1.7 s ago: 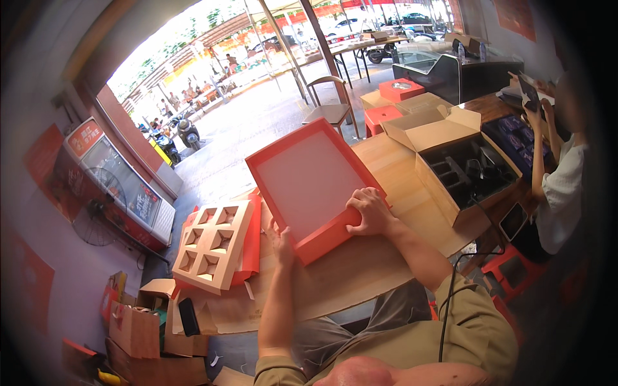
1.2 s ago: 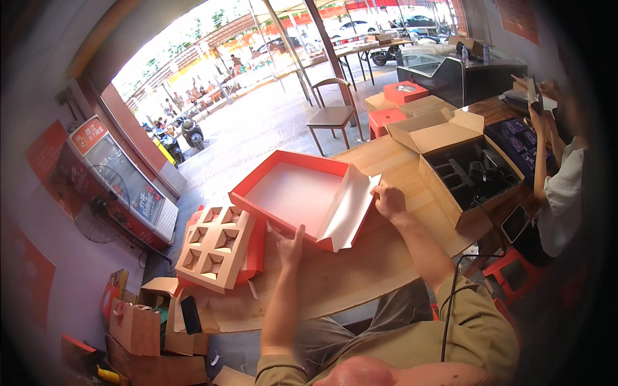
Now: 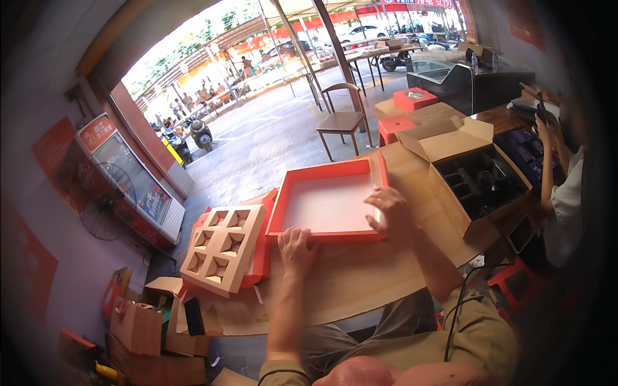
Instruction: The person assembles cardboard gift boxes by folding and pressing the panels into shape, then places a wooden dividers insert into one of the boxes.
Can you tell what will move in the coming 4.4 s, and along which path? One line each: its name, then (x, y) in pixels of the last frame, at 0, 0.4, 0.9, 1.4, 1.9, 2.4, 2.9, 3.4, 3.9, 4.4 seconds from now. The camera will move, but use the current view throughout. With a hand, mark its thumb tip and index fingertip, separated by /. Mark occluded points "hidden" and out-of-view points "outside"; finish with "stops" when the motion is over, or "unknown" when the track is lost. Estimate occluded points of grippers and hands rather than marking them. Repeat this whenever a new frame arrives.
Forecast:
red cardboard gift box with white interior: (328, 201) (341, 204) (343, 199) (348, 199) (346, 198) (347, 193) (350, 193) (342, 198) (336, 189) (336, 190)
left hand: (318, 243)/(309, 230) (332, 244)/(325, 233) (327, 250)/(323, 230) (325, 245)/(319, 233) (339, 250)/(323, 247) (341, 251)/(328, 252) (342, 246)/(329, 236) (320, 241)/(310, 228) (319, 239)/(316, 232) (320, 243)/(319, 243)
right hand: (371, 216)/(368, 201) (371, 226)/(364, 228) (365, 220)/(362, 207) (387, 203)/(377, 199) (355, 239)/(375, 235) (358, 243)/(380, 237) (357, 239)/(379, 224) (355, 233)/(362, 214) (370, 226)/(362, 219) (364, 220)/(368, 222)

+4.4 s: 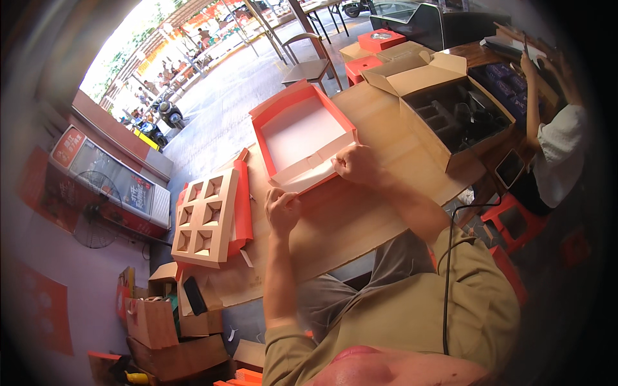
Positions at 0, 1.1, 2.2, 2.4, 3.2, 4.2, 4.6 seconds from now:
left hand: (296, 195)/(295, 195) (315, 216)/(320, 210) (310, 181)/(307, 168) (314, 183)/(308, 163) (321, 184)/(311, 186) (289, 178)/(269, 169) (278, 177)/(273, 170)
right hand: (338, 165)/(343, 165) (321, 181)/(311, 162) (323, 187)/(315, 158) (323, 182)/(316, 154) (334, 170)/(329, 157) (328, 184)/(319, 175) (326, 211)/(314, 203)

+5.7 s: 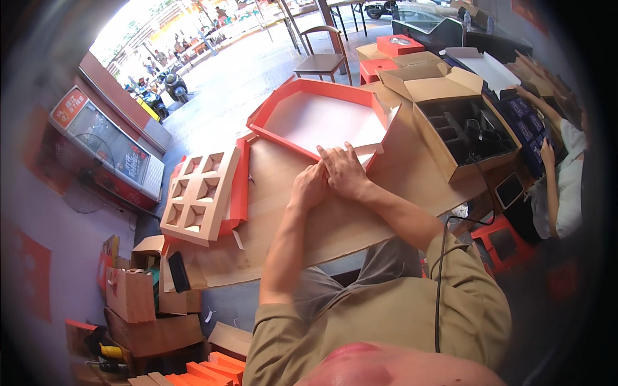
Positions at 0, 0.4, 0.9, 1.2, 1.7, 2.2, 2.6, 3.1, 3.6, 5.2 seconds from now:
red cardboard gift box with white interior: (323, 121) (326, 122) (328, 124) (332, 127) (320, 136) (323, 130) (325, 133) (327, 138) (326, 138) (347, 162)
left hand: (329, 176)/(327, 159) (292, 170)/(281, 146) (306, 172)/(292, 149) (293, 171)/(281, 149) (331, 180)/(328, 174) (277, 163)/(274, 155) (296, 176)/(290, 172) (293, 178)/(285, 160) (290, 179)/(290, 169) (324, 206)/(322, 189)
right hand: (330, 173)/(319, 146) (357, 159)/(347, 155) (345, 164)/(335, 156) (363, 151)/(356, 147) (336, 168)/(328, 167) (353, 146)/(349, 154) (334, 162)/(330, 154) (334, 167)/(327, 162) (341, 157)/(341, 147) (375, 210)/(370, 200)

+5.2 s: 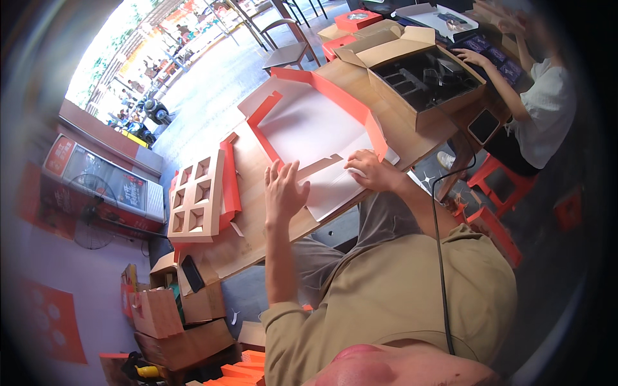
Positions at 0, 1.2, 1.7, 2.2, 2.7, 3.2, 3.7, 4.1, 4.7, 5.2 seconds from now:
red cardboard gift box with white interior: (317, 137) (319, 146) (315, 143) (316, 138) (303, 143) (306, 147) (299, 149) (309, 153) (312, 152) (307, 156)
left hand: (303, 181)/(298, 165) (292, 201)/(281, 188) (217, 225)/(212, 213) (241, 203)/(219, 198) (237, 196)/(213, 195) (260, 181)/(245, 167) (229, 214)/(229, 204) (238, 250)/(229, 239) (286, 223)/(279, 200) (275, 235)/(279, 228)
right hand: (354, 175)/(347, 166) (364, 209)/(356, 179) (342, 205)/(341, 160) (347, 198)/(329, 174) (355, 199)/(342, 183) (374, 195)/(359, 163) (388, 155)/(375, 140) (408, 149)/(405, 138) (402, 149)/(402, 140) (391, 126)/(381, 125)

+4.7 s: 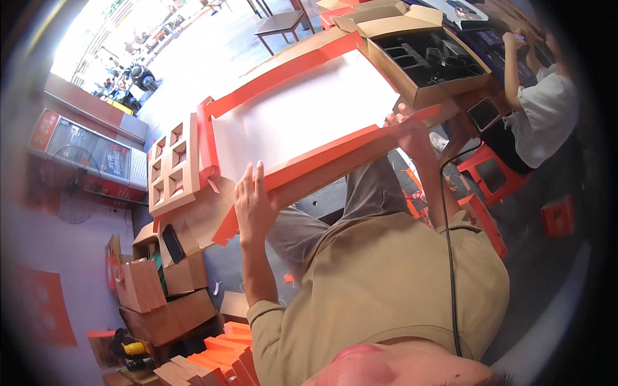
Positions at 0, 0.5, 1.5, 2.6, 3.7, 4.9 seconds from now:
red cardboard gift box with white interior: (301, 118) (295, 121) (280, 118) (288, 112) (276, 116) (270, 121)
left hand: (269, 191)/(262, 167) (257, 204)/(261, 196) (258, 212)/(258, 203) (287, 191)/(279, 178) (203, 148)/(185, 134) (275, 195)/(269, 182)
right hand: (397, 124)/(398, 115) (388, 99)/(377, 97) (372, 115)/(377, 85) (352, 132)/(350, 111) (333, 156)/(332, 124) (330, 90)/(319, 75)

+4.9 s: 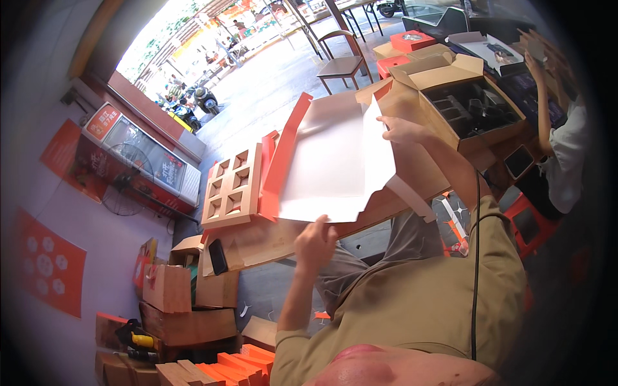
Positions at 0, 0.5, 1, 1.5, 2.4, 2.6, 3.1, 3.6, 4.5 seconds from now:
red cardboard gift box with white interior: (330, 162) (346, 168) (348, 162) (362, 156) (352, 168) (356, 165) (359, 161) stops
left hand: (327, 229)/(322, 217) (333, 223)/(337, 209) (297, 223)/(303, 200) (316, 213)/(321, 196) (322, 229)/(325, 208) (323, 222)/(324, 200) (303, 230)/(300, 223) (285, 239)/(287, 232) (328, 231)/(323, 224)
right hand: (384, 139)/(375, 124) (382, 120)/(363, 115) (380, 101)/(360, 97) (377, 79)/(363, 74) (383, 212)/(371, 188) (405, 218)/(390, 185) (412, 184)/(408, 179) (421, 205)/(418, 204) (416, 211)/(413, 208)

